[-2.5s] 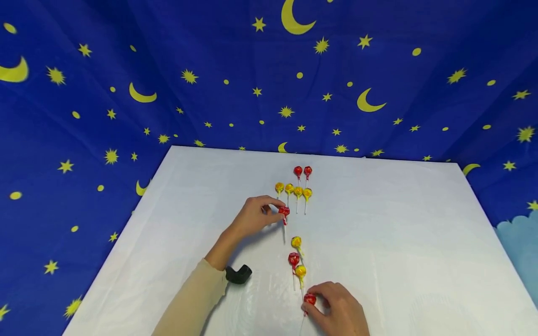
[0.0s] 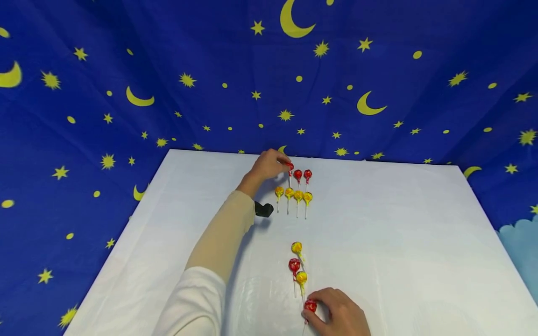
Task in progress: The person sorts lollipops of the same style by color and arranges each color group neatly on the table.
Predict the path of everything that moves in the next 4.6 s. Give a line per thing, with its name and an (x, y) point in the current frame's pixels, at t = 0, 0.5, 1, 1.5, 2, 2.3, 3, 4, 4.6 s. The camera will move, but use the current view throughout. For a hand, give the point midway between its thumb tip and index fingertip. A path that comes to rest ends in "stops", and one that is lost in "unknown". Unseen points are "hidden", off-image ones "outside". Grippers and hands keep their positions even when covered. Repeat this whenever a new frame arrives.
left hand: (289, 166) (288, 168) (289, 170) (287, 170) (278, 174) (271, 179) (267, 189) (272, 224) (288, 253)

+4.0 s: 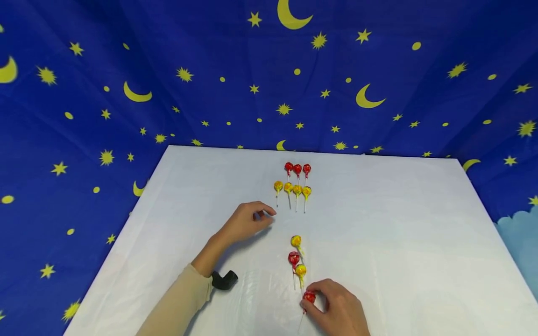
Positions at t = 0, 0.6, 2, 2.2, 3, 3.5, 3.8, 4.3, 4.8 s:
red lollipop: (309, 298) (309, 298) (309, 298) (309, 298) (309, 295) (317, 279) (323, 263) (326, 237) (324, 226)
left hand: (271, 219) (288, 247) (292, 257) stops
right hand: (301, 298) (302, 298) (303, 299) (303, 300) (304, 296) (312, 278) (318, 262) (322, 237) (321, 225)

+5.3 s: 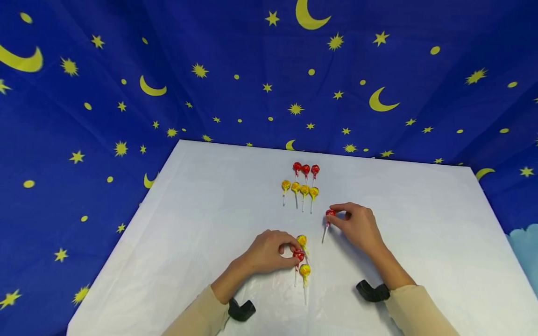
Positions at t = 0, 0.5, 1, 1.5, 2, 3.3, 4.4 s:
red lollipop: (330, 215) (332, 202) (331, 190) (329, 180) (326, 173) stops
right hand: (327, 213) (329, 201) (329, 189) (328, 178) (324, 171) (320, 169) (318, 175)

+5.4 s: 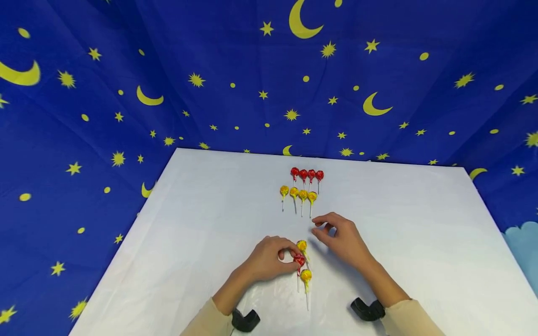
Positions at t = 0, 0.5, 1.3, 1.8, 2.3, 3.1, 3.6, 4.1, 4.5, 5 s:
red lollipop: (299, 261) (299, 260) (299, 261) (297, 260) (294, 259) (284, 220) (286, 207) (286, 192) (286, 181) (286, 172)
left hand: (298, 261) (298, 260) (298, 260) (296, 259) (293, 259) (283, 221) (284, 208) (285, 193) (286, 181) (286, 172)
right hand: (310, 227) (304, 262) (304, 282) stops

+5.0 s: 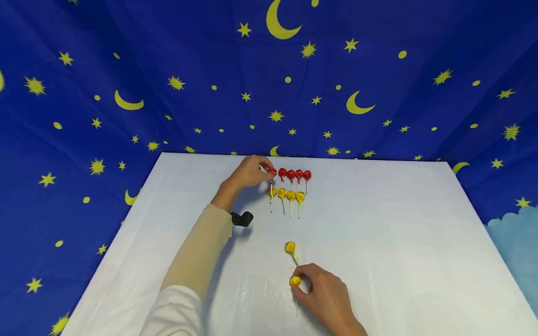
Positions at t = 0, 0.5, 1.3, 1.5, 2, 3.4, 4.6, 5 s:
left hand: (272, 173) (274, 166) (274, 169) (274, 169) (274, 168) (284, 210) (289, 247) (289, 246)

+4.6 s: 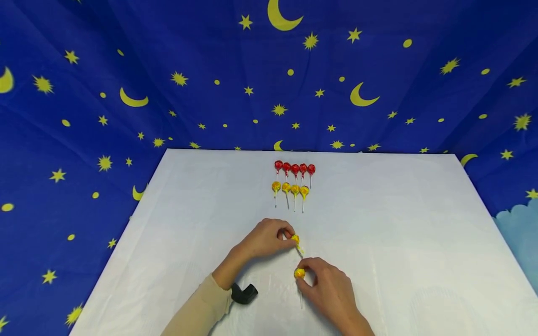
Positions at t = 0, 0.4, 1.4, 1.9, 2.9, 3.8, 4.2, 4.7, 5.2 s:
yellow lollipop: (299, 273) (300, 278) (319, 237) (320, 212) (314, 191) stops
yellow lollipop: (296, 241) (296, 240) (294, 242) (294, 242) (295, 242) (275, 213) (267, 194) (263, 182) (266, 184)
left hand: (293, 241) (293, 240) (292, 241) (293, 242) (293, 242) (273, 213) (265, 194) (261, 181) (264, 183)
right hand: (297, 275) (297, 278) (317, 239) (319, 212) (312, 190) stops

